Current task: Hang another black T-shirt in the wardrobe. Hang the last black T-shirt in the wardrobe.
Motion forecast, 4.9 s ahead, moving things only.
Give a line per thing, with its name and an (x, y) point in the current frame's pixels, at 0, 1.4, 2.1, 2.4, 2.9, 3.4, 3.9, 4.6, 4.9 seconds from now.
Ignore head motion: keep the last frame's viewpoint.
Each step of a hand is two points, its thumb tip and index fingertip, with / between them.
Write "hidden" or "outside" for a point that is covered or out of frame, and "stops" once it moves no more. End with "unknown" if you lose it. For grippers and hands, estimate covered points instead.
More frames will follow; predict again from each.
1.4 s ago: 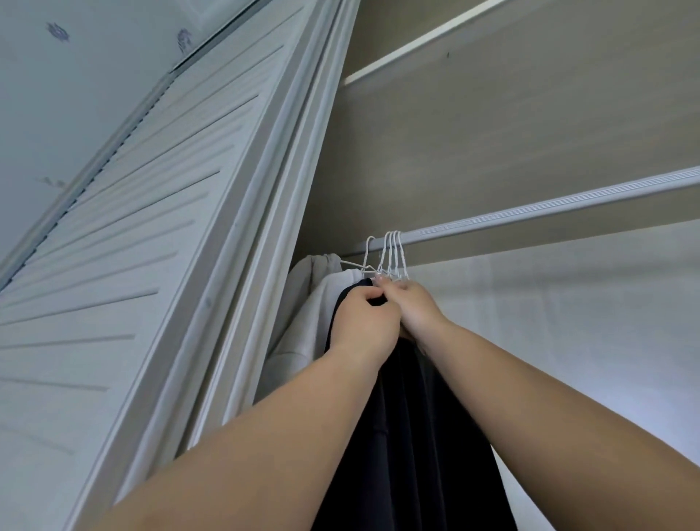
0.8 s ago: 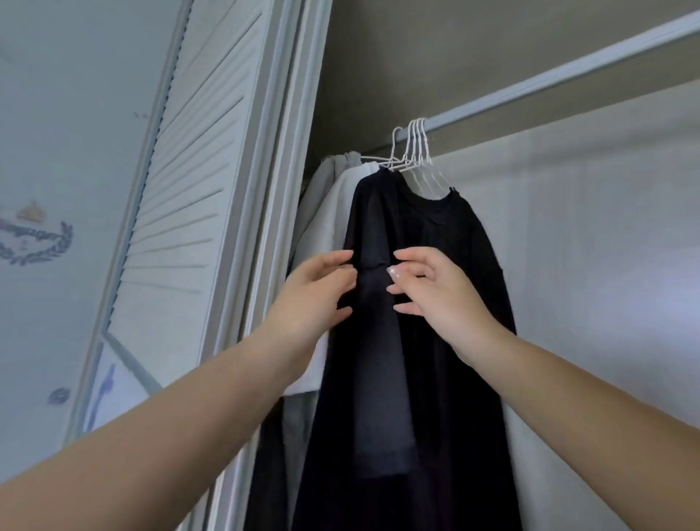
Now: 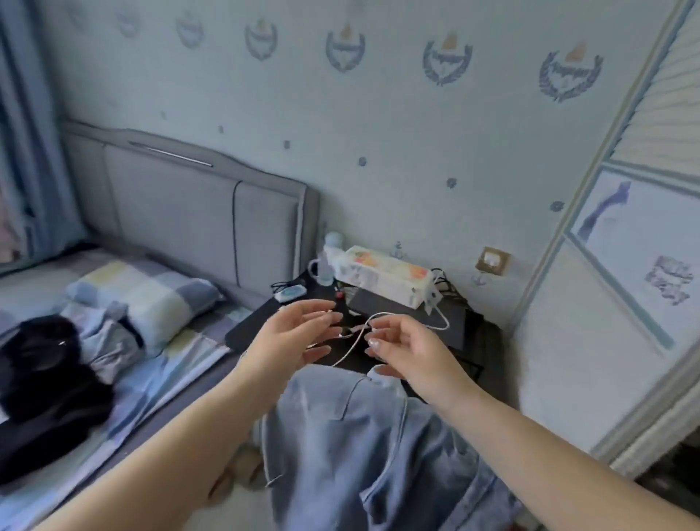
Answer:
left hand: (330, 320)/(336, 310) outside outside outside outside outside outside outside outside
right hand: (368, 342)/(368, 328) outside outside outside outside outside outside outside outside

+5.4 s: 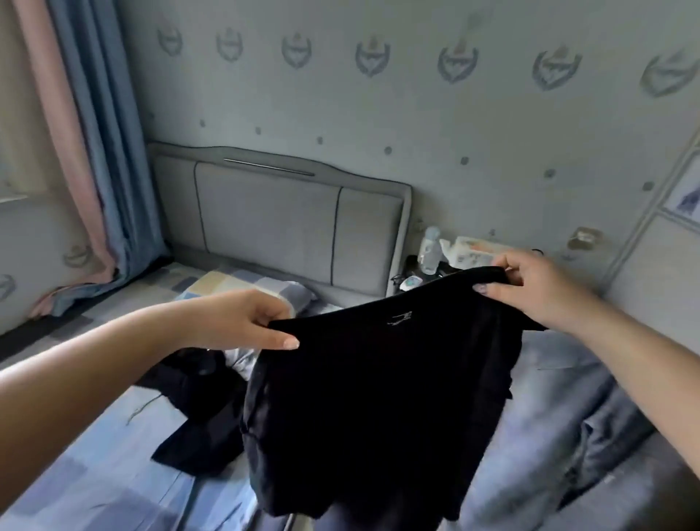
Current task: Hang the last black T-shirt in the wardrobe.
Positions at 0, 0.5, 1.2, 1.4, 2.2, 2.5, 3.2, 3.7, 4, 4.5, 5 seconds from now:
black T-shirt: (377, 416) (699, 443) outside outside outside outside outside outside outside outside outside
left hand: (306, 340)/(266, 331) (601, 327)/(562, 311) outside outside outside outside unknown
right hand: (470, 289)/(488, 286) outside outside outside unknown

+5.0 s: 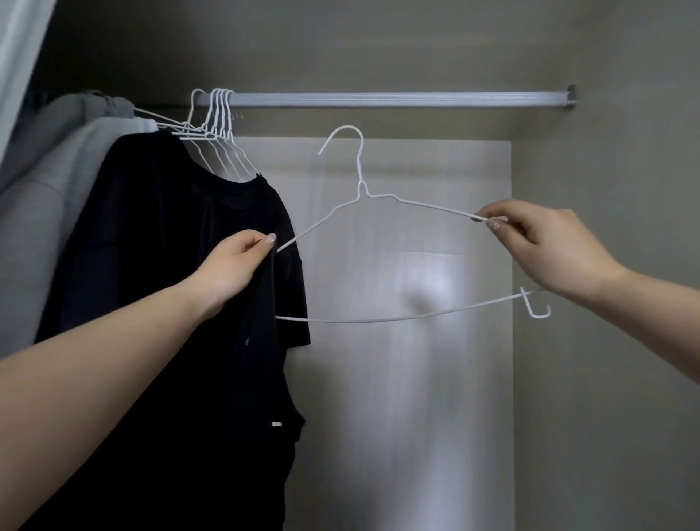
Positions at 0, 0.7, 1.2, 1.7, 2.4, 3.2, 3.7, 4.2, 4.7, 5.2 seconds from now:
black T-shirt: (235, 427) (267, 468) outside outside outside outside outside (328, 396) (254, 271) (213, 272)
white wire hanger: (372, 246) (346, 303) (359, 304) (283, 335) (353, 394) (341, 370) (352, 343) (334, 226) (240, 90) (198, 112)
left hand: (273, 233)/(272, 256) (335, 250)/(340, 261) (332, 255)/(341, 257) (271, 318)/(284, 320) (340, 369)/(338, 373) (269, 350)/(277, 361) (315, 325)/(319, 322) (314, 248)/(343, 261) (223, 149)/(244, 125) (185, 145)/(195, 140)
right hand: (490, 220)/(473, 218) (447, 294)/(429, 264) outside/(283, 471) (420, 460)/(428, 457) (429, 438)/(401, 442) (455, 444)/(430, 401) (444, 398)/(429, 375) (310, 231)/(306, 240) (220, 105)/(219, 113) (192, 126)/(187, 132)

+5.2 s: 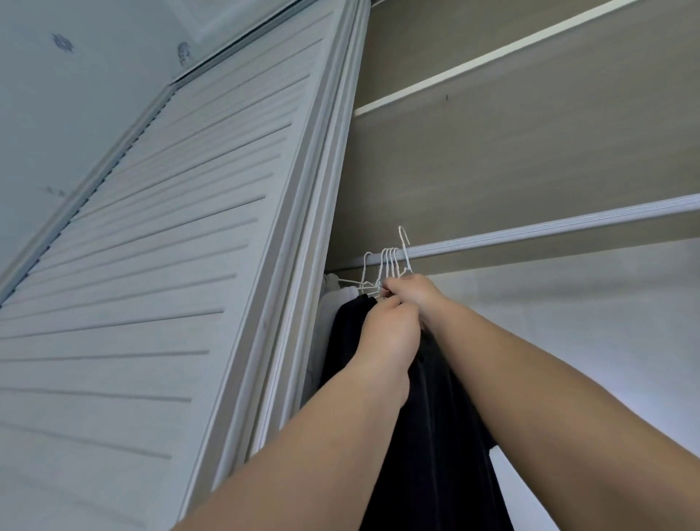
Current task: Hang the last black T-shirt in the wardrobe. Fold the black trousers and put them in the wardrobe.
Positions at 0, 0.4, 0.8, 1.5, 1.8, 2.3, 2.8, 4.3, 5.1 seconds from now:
black T-shirt: (437, 449) (420, 459) (451, 520) (451, 520) hidden hidden hidden hidden hidden
white wire hanger: (408, 276) (405, 291) (431, 293) hidden hidden hidden hidden hidden hidden
left hand: (410, 310)/(424, 305) (401, 319)/(411, 313) (411, 324)/(383, 300) unknown
right hand: (387, 287)/(382, 292) (374, 289)/(372, 307) (407, 324)/(408, 311) unknown

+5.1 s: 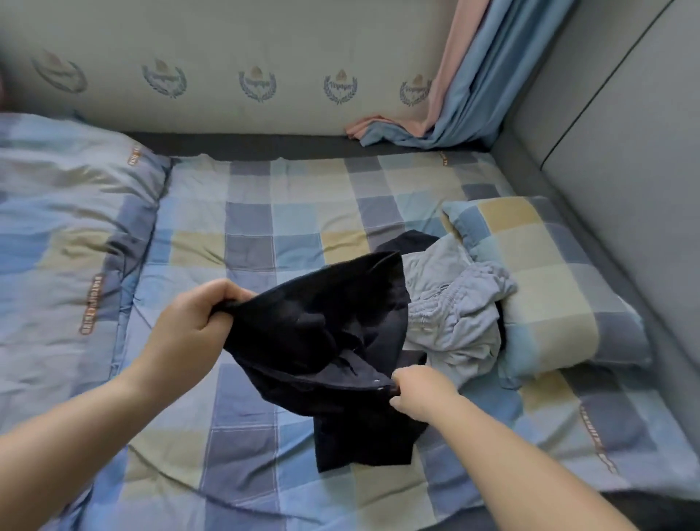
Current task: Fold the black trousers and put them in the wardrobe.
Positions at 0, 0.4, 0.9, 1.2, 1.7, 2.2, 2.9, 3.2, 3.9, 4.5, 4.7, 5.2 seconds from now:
black trousers: (339, 367) (182, 466) outside outside outside outside hidden hidden outside outside outside outside
left hand: (221, 313)/(262, 306) outside unknown
right hand: (395, 390)/(394, 388) (254, 322)/(265, 253) outside outside (88, 214)/(92, 204) unknown

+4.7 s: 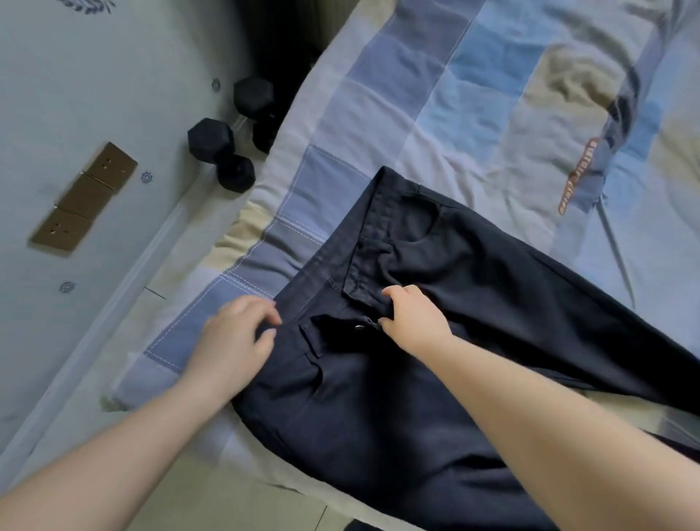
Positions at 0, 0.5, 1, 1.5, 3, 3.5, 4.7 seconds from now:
black trousers: (470, 389) (482, 377) (500, 371) (500, 371) outside (617, 400) (600, 409)
left hand: (268, 334)/(278, 327) (316, 301)/(332, 282) (343, 292)/(344, 265) (635, 431)/(643, 423) outside outside outside/(695, 483)
right hand: (380, 317)/(384, 290) (431, 297)/(427, 290) (420, 329)/(418, 302) outside outside outside outside

